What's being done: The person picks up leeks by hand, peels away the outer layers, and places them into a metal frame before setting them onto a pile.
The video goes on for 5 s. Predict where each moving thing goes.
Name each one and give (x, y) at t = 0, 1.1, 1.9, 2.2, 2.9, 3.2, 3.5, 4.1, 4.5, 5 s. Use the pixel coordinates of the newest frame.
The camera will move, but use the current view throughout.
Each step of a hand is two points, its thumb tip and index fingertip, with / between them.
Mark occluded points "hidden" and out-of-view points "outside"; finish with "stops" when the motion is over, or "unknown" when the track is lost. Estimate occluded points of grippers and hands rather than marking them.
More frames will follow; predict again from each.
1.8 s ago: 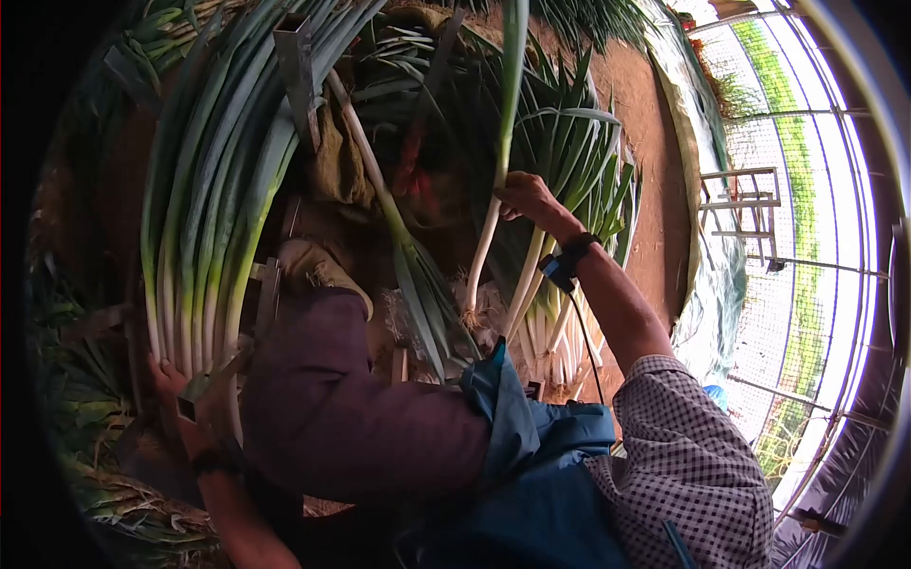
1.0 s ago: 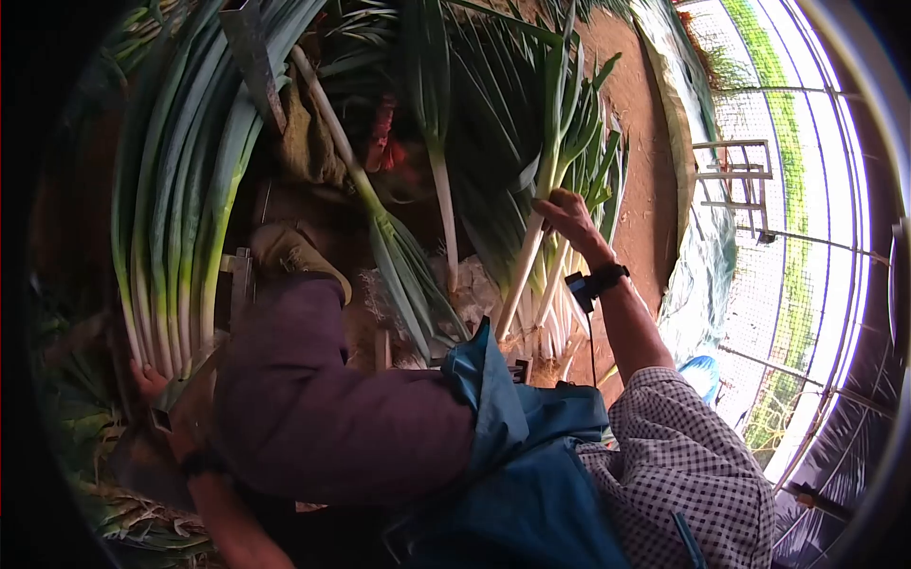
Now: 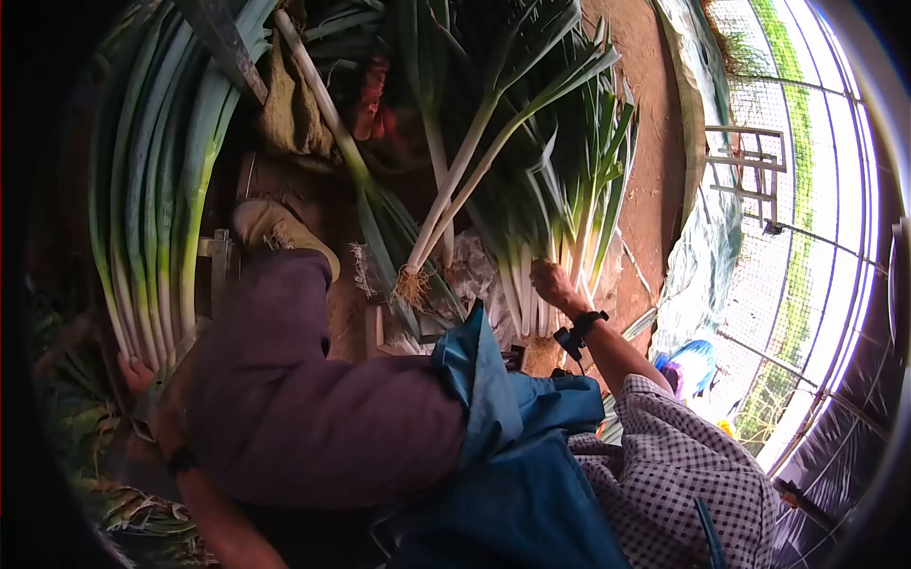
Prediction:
single leek with dark leaves: (431, 128) (431, 128) (431, 128) (431, 128) (431, 128) (431, 128) (431, 128) (456, 90) (421, 101) (421, 101)
leek with broad leaves: hidden (566, 305) (847, 196) (697, 53) (550, 15) (500, 82) (521, 92) (494, 108) stops
left hand: (133, 365)/(124, 358) (135, 345)/(125, 338) (139, 340)/(129, 328) (138, 344)/(129, 338) (139, 349)/(123, 342) (141, 350)/(125, 340) (140, 353)/(124, 345) (137, 355)/(123, 347) (135, 353)/(122, 346) (137, 372)/(122, 365)
right hand: (532, 278)/(534, 278) (548, 314)/(553, 317) (855, 237)/(851, 226) (755, 77)/(719, 35) (545, 3)/(536, 5) (488, 85)/(494, 90) (494, 96)/(506, 92) (447, 125)/(449, 125) (556, 159)/(550, 159) (565, 260)/(575, 267)

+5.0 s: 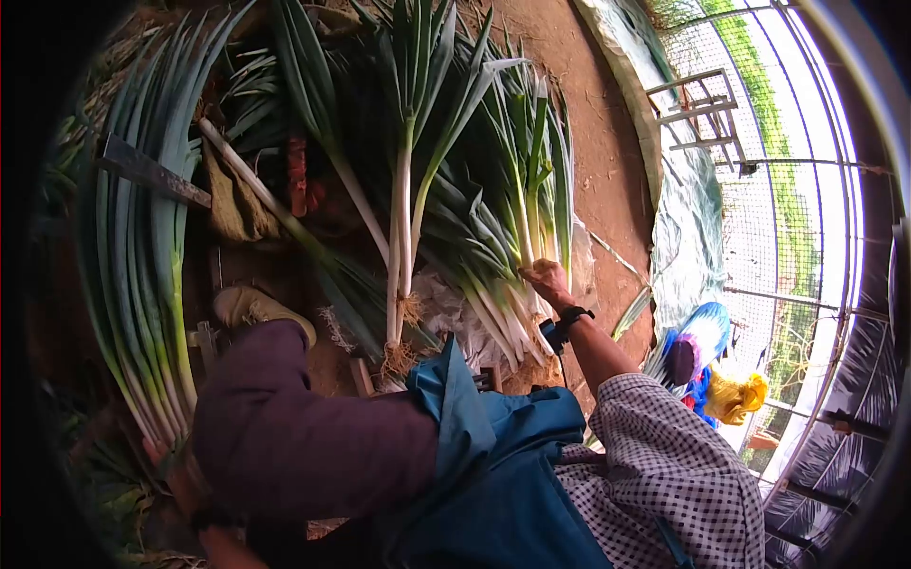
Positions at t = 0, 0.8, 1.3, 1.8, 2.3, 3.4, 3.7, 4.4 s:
thick white-stemmed leek: (521, 220) (492, 171) (490, 157) (503, 22) hidden (114, 393) (110, 402) (109, 387)
right hand: (523, 270)/(536, 274) (504, 203)/(488, 212) (499, 169)/(492, 158) (516, 5)/outside unknown

